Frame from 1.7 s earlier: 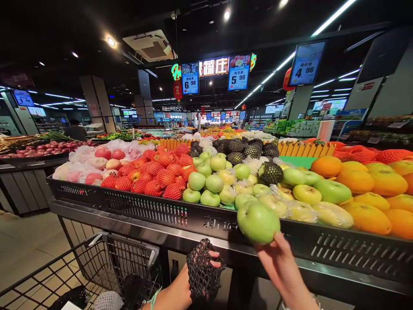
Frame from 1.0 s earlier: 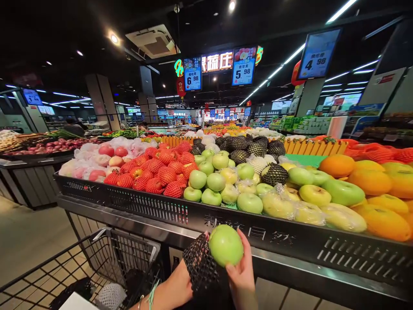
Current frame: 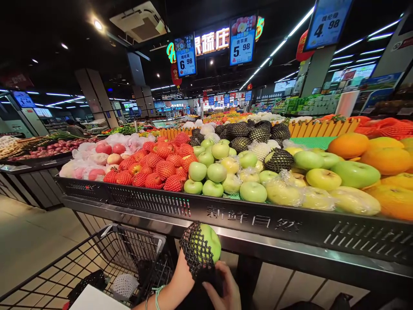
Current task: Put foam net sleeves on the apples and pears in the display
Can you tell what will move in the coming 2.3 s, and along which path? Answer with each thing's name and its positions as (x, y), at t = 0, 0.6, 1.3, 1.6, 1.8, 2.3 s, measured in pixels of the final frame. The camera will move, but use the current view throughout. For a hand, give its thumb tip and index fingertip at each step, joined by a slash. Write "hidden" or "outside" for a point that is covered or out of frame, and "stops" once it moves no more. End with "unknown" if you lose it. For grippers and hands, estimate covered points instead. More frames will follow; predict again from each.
green apple: (205, 245) (216, 257) (215, 259) (230, 260) (227, 264) (234, 258)
black foam net sleeve: (196, 250) (209, 263) (210, 260) (228, 261) (225, 265) (232, 260)
left hand: (202, 256)/(197, 243) (212, 283)/(214, 250) (215, 279)/(230, 271) (213, 284)/(228, 267) (207, 263)/(218, 251) (187, 221)/(194, 235)
right hand: (205, 280)/(209, 270) (238, 285)/(242, 280) (225, 275)/(225, 248) (246, 269)/(232, 253) (245, 279)/(228, 262) (246, 277)/(238, 262)

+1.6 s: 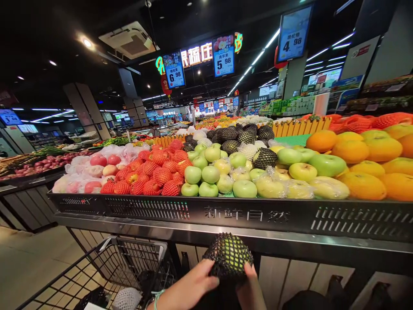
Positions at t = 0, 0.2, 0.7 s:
left hand: (216, 279)/(228, 262) (208, 259)/(219, 249) (187, 223)/(195, 236)
right hand: (246, 263)/(232, 250) (245, 271)/(229, 259) (247, 271)/(239, 258)

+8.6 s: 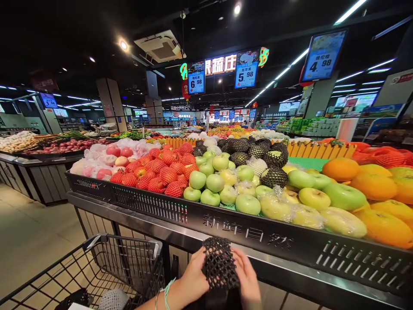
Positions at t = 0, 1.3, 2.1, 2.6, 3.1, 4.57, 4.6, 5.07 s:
green apple: (197, 180) (224, 202) (240, 276) (227, 266) (230, 270) (231, 272) (232, 273) (254, 275)
black foam net sleeve: (219, 263) (192, 226) (228, 269) (218, 263) (225, 267) (228, 271) (228, 271) (247, 275)
left hand: (228, 275)/(225, 256) (194, 232)/(192, 217) (220, 297)/(240, 279) (220, 284)/(224, 257) (220, 284)/(225, 258) (224, 286)/(221, 276) (224, 286)/(222, 275) (210, 289)/(212, 241)
right hand: (234, 252)/(227, 248) (223, 210)/(234, 197) (239, 290)/(245, 262) (229, 289)/(236, 288) (248, 286)/(244, 289) (231, 295)/(231, 275) (231, 295)/(231, 275) (254, 293)/(263, 268)

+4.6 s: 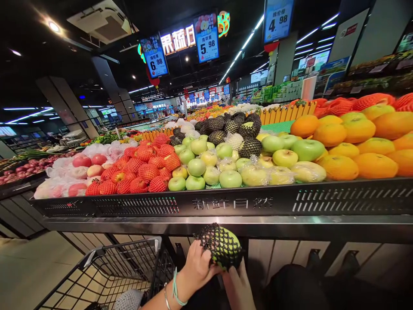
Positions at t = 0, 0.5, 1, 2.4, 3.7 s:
green apple: (225, 246) (245, 241) (228, 253) (231, 273) (190, 137)
black foam net sleeve: (221, 246) (239, 243) (226, 259) (228, 271) (191, 136)
left hand: (218, 260)/(216, 252) (204, 270)/(201, 226) (238, 305)/(214, 225) unknown
right hand: (228, 264)/(226, 247) (247, 255)/(252, 232) (244, 265)/(241, 231) (242, 263)/(232, 246) (195, 128)/(197, 132)

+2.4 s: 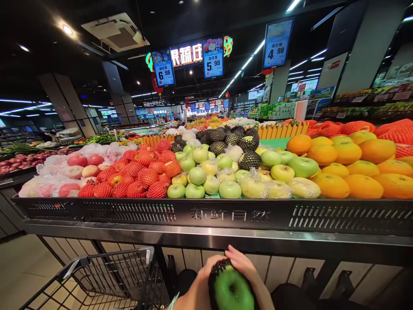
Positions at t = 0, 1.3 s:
green apple: (232, 289) (193, 145)
black foam net sleeve: (229, 287) (194, 144)
right hand: (243, 279)/(232, 260) (199, 137)/(200, 141)

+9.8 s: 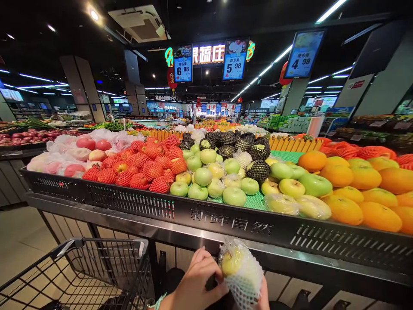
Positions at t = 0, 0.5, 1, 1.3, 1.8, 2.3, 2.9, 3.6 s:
yellow pear in plastic wrap: hidden (240, 273) (244, 277) (243, 276) (242, 276) (242, 279) (239, 279) (231, 286)
white foam net sleeve: (244, 278) (244, 282) (248, 283) (246, 283) (244, 281) (244, 283) (241, 285) (234, 294)
left hand: (229, 289)/(223, 281) (228, 288)/(222, 287) (235, 298)/(226, 289) (225, 284)/(224, 291) (221, 278)/(221, 281) (231, 299)/(225, 297) (220, 266)/(217, 255) outside/(222, 251)

